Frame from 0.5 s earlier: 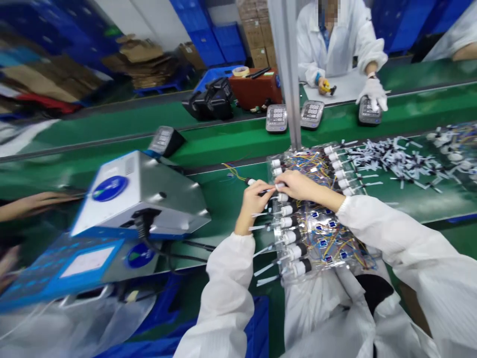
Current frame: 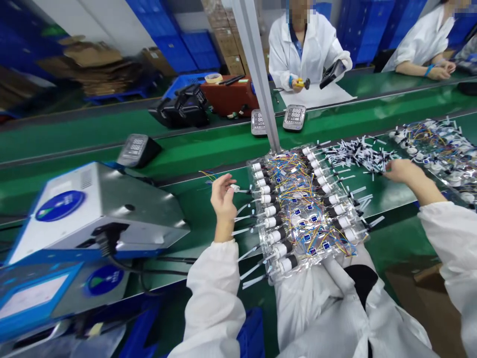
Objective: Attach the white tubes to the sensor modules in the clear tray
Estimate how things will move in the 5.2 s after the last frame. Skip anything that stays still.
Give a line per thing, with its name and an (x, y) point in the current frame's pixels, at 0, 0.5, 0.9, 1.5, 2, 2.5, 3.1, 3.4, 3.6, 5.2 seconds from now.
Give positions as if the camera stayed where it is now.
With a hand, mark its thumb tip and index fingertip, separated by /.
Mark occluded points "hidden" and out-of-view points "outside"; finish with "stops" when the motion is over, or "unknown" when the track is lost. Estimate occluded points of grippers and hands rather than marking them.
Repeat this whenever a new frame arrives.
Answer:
white tube with black connector: hidden (385, 175) (269, 154) (243, 170) (244, 177) (245, 177) (246, 178) (246, 179) (244, 179) (243, 184)
left hand: (232, 188)/(229, 176) (220, 183)/(221, 176) (261, 163)/(258, 154) (241, 165)/(243, 160) (251, 172)/(252, 172) (252, 173)/(253, 173) (253, 174)/(255, 175) (254, 175)/(256, 175) (254, 176)/(255, 175) (251, 184)/(254, 182)
right hand: (385, 167)/(390, 169) (386, 175)/(392, 175) (269, 164)/(274, 165) (258, 179)/(251, 182) (265, 182)/(260, 183) (256, 172)/(254, 169) (257, 173)/(253, 172) (257, 175)/(253, 173) (256, 175)/(252, 172) (338, 149)/(346, 158)

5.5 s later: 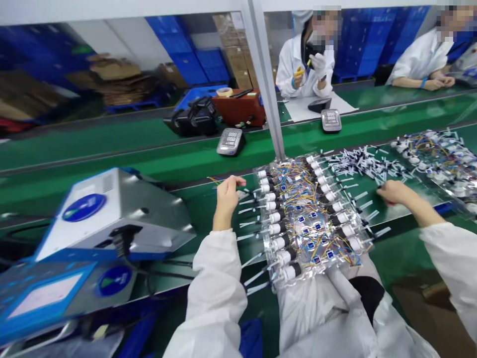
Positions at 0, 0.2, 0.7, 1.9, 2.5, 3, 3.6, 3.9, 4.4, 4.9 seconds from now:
white tube with black connector: (380, 188) (373, 173) (250, 168) (251, 178) stops
left hand: (236, 177)/(245, 180) (243, 177)/(230, 157) (252, 171)/(250, 170) (258, 176)/(255, 175) (259, 177)/(257, 175) (259, 177)/(254, 175) (258, 179)/(256, 176) (258, 180)/(252, 170) stops
right hand: (382, 195)/(388, 197) (367, 182)/(377, 188) (256, 171)/(261, 178) (261, 175)/(258, 173) (262, 176)/(258, 175) stops

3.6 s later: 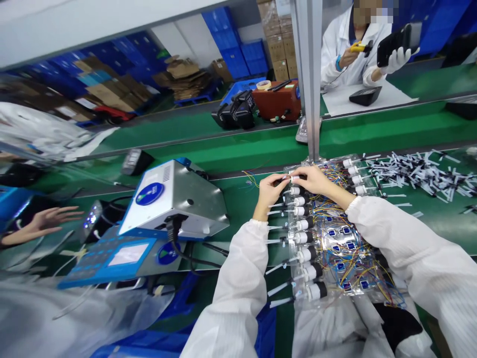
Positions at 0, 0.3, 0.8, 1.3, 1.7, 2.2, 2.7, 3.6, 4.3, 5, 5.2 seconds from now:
white tube with black connector: hidden hidden hidden hidden outside (431, 175) (283, 165) (281, 171) stops
left hand: (289, 181)/(287, 176) (289, 181)/(284, 169) (290, 182)/(284, 168) (290, 183)/(284, 168) (282, 178)/(269, 160) (286, 171)/(277, 150) (287, 176)/(287, 165) (286, 170)/(285, 168) stops
right hand: (292, 180)/(289, 177) (292, 181)/(288, 178) (292, 180)/(289, 177) (292, 182)/(289, 176) (455, 181)/(470, 197) (428, 180)/(426, 181) (285, 163)/(282, 164) (298, 175)/(289, 175) (290, 169)/(287, 164) (289, 172)/(285, 167) (289, 172)/(285, 168)

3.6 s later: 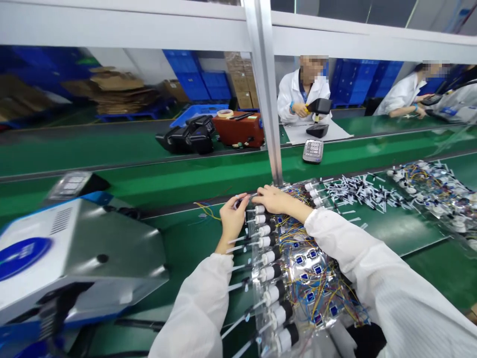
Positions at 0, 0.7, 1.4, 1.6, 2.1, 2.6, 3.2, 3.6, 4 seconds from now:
left hand: (249, 197)/(248, 195) (249, 197)/(246, 195) (248, 197)/(245, 196) (249, 197)/(247, 197) (249, 199)/(248, 197) (251, 200)/(250, 200) (251, 200)/(250, 198) (184, 204)/(209, 211) outside
right hand: (263, 201)/(253, 201) (253, 197)/(251, 191) (253, 199)/(249, 194) (252, 200)/(248, 195) (253, 201)/(248, 196) (253, 202)/(248, 198) (253, 202)/(248, 198) (261, 200)/(256, 187) (401, 240)/(387, 236)

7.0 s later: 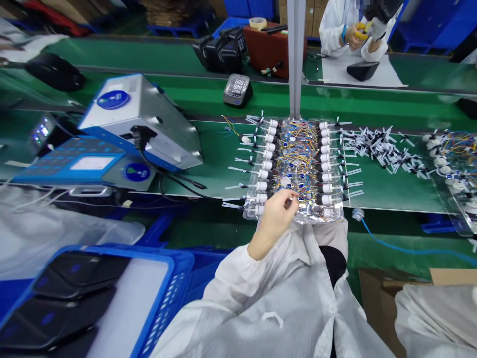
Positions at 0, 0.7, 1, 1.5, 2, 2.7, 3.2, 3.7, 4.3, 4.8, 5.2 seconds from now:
wired sensor module with white cylinder: hidden (361, 271) (345, 213) (329, 211) (324, 214) (327, 215) (327, 218) (324, 219) (327, 216) (326, 217) (327, 212)
left hand: (297, 198)/(297, 198) (318, 294)/(323, 298) (199, 254)/(197, 237) (292, 220)/(299, 195) (328, 215)/(329, 210) (327, 216)/(334, 211) unknown

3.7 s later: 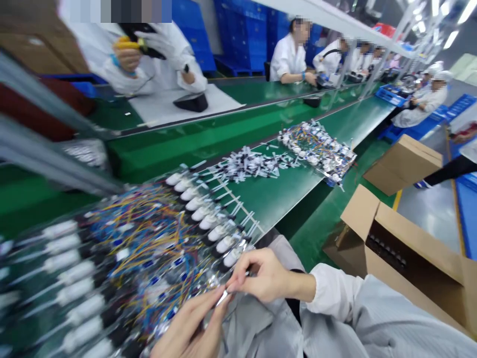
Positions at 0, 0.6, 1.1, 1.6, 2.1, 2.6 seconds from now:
wired sensor module with white cylinder: (226, 293) (231, 282) (232, 282) (229, 276) stops
left hand: (227, 298)/(228, 292) (222, 293)/(220, 288) (223, 295)/(223, 287) outside/(173, 335) outside/(179, 348) (212, 303)/(207, 284)
right hand: (224, 303)/(242, 282) (228, 282)/(238, 277) (231, 288)/(238, 289) (242, 269)/(246, 267) (247, 259)/(250, 249) (249, 234)/(254, 234)

